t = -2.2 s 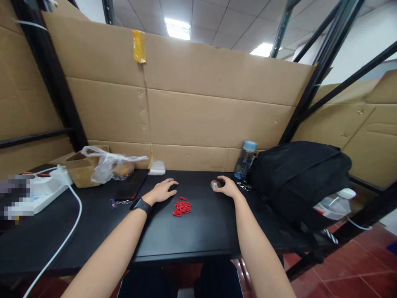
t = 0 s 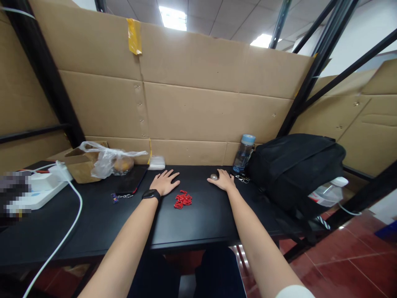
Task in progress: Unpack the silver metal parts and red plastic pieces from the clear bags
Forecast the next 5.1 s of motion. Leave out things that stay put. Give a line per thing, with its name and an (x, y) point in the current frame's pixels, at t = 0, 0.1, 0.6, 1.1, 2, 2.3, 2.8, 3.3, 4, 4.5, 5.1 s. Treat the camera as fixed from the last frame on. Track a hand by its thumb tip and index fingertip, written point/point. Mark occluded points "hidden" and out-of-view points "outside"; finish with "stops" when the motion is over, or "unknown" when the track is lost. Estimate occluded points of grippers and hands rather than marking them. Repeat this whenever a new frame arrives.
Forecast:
silver metal disc: (214, 176) (214, 176) (214, 177) (214, 173) (189, 171) (189, 173) (190, 176) (189, 181) (182, 182) stops
silver metal disc: hidden hidden hidden hidden (215, 176) (215, 176) (215, 176) (215, 176) (214, 177) (214, 176) (195, 170)
red plastic piece: hidden hidden (184, 190) (186, 178) (188, 171) (187, 172) (190, 174) (192, 178) (181, 179) hidden hidden
red plastic piece: hidden hidden hidden hidden hidden hidden hidden hidden hidden (184, 195) (186, 176)
left hand: (179, 181)/(179, 173) (180, 181)/(179, 173) (184, 192)/(185, 190) (186, 179)/(186, 179) (188, 173)/(189, 174) (187, 174)/(189, 175) (189, 177)/(190, 178) (192, 183)/(192, 181) (183, 180)/(181, 178) (187, 194)/(184, 196) (186, 176)/(187, 177)
right hand: (208, 179)/(217, 169) (208, 180)/(215, 169) (214, 179)/(213, 174) (214, 174)/(213, 171) (189, 178)/(191, 173) (188, 180)/(191, 173) (191, 176)/(191, 178) (195, 176)/(194, 178) (214, 180)/(212, 175) (214, 178)/(211, 176) (195, 176)/(195, 169)

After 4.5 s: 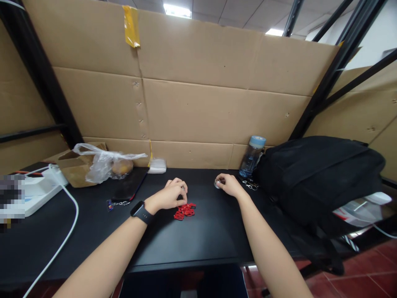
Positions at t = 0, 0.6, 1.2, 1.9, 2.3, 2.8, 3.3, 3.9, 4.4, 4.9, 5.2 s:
silver metal disc: (218, 183) (198, 177) (191, 181) (192, 190) (193, 187) (197, 188) stops
red plastic piece: (185, 204) (188, 182) (189, 181) (194, 186) (196, 186) (198, 185) (197, 184) (197, 184) (198, 187) stops
small clear plastic bag: hidden hidden hidden hidden hidden hidden (158, 165) (156, 165) (191, 173) stops
left hand: (189, 203)/(186, 205) (188, 183)/(189, 184) (189, 182)/(190, 183) (191, 182)/(194, 178) (188, 184)/(190, 180) (176, 187)/(179, 183) (158, 177)/(161, 172) (153, 171)/(158, 169) (179, 184)/(190, 178) (180, 186)/(181, 190) (184, 183)/(184, 185)
right hand: (219, 184)/(216, 182) (198, 184)/(197, 175) (191, 189)/(194, 182) (195, 186)/(195, 188) (198, 185)/(198, 187) (201, 185)/(200, 184) (209, 181)/(207, 180) (209, 181)/(207, 180) (199, 192)/(193, 186) (200, 187)/(195, 186) (200, 187)/(198, 189)

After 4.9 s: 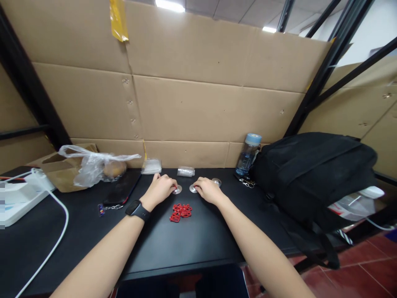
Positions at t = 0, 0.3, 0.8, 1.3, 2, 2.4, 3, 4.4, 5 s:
silver metal disc: (177, 189) (182, 185) (187, 179) (189, 181) (196, 179) (200, 176) (204, 176) (198, 183) (196, 182)
silver metal disc: (194, 189) (194, 189) (190, 180) (190, 181) (196, 179) (200, 176) (205, 176) (199, 183) (197, 182)
red plastic piece: (175, 187) (179, 184) hidden hidden (191, 181) (196, 177) (200, 177) hidden hidden
red plastic piece: (197, 187) (196, 186) (195, 184) (193, 182) (199, 180) (203, 178) (207, 178) (203, 183) (200, 182)
left hand: (176, 186)/(177, 189) (180, 183)/(180, 185) (185, 177)/(186, 177) (187, 182)/(187, 182) (181, 183)/(181, 174) (181, 183)/(185, 173) (175, 187)/(183, 177) (176, 190)/(188, 190) (177, 191)/(193, 190)
right hand: (197, 186)/(192, 186) (196, 186)/(195, 188) (190, 178)/(192, 180) (191, 186)/(192, 180) (192, 186)/(194, 174) (197, 182)/(199, 171) (201, 181)/(203, 172) (196, 189)/(197, 182) (194, 184)/(195, 180)

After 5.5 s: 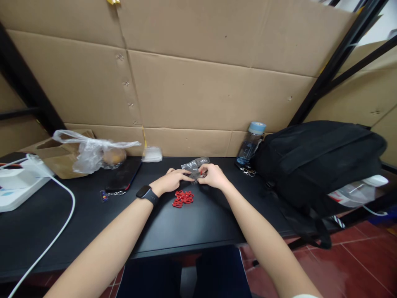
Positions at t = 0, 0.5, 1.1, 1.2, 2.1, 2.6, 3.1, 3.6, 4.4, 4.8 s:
left hand: (176, 181)/(195, 181) (178, 180)/(196, 181) (177, 182)/(196, 182) (177, 182)/(196, 183) (177, 184)/(193, 186) (188, 176)/(188, 176) (187, 173)/(185, 174) (186, 176)/(188, 175) (185, 172)/(187, 169) (184, 178)/(187, 168)
right hand: (200, 180)/(199, 174) (196, 179)/(199, 174) (196, 178)/(198, 173) (197, 176)/(199, 171) (194, 175)/(195, 167) (199, 176)/(199, 175) (200, 171)/(200, 167) (198, 180)/(194, 176) (198, 174)/(197, 168) (200, 175)/(198, 169)

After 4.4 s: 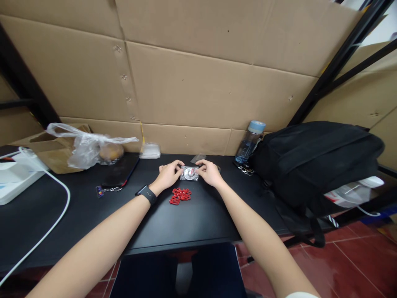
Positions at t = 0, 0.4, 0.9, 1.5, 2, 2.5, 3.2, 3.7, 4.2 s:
silver metal disc: (190, 173) (190, 175) (190, 174) (189, 174) (191, 172) (181, 157) stops
small clear plastic bag: (190, 173) (190, 175) (189, 174) (188, 174) (190, 172) (181, 157) stops
small clear plastic bag: (198, 158) (198, 158) (198, 158) (198, 158) (198, 158) (195, 162) (186, 167) (189, 171) (189, 171)
left hand: (183, 170)/(184, 167) (182, 175)/(185, 165) (182, 173)/(185, 166) (182, 174)/(185, 170) (187, 177)/(192, 176) (179, 170)/(186, 167) (185, 175)/(191, 171) (186, 179)/(185, 179) (187, 190)/(184, 191)
right hand: (196, 171)/(195, 166) (198, 173)/(196, 167) (196, 173)/(195, 168) (198, 173)/(197, 170) (202, 166)/(198, 162) (206, 162)/(199, 155) (206, 169)/(202, 166) (214, 171)/(211, 166) (214, 172)/(211, 163)

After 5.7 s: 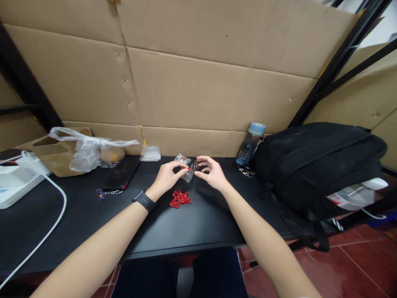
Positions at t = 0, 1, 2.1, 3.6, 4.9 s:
silver metal disc: (196, 166) (190, 169) (191, 175) (203, 170) (203, 183)
red plastic piece: (187, 170) (188, 168) (192, 172) (201, 170) (204, 181)
small clear plastic bag: (189, 175) (189, 175) hidden (191, 172) (180, 166)
left hand: (188, 169)/(188, 169) (188, 169)/(189, 169) (191, 173)/(191, 174) (192, 182)/(194, 179) (189, 193)/(192, 194)
right hand: (195, 173)/(197, 159) (192, 173)/(191, 170) (193, 173)/(194, 171) (199, 174)/(204, 169) (216, 175)/(213, 168)

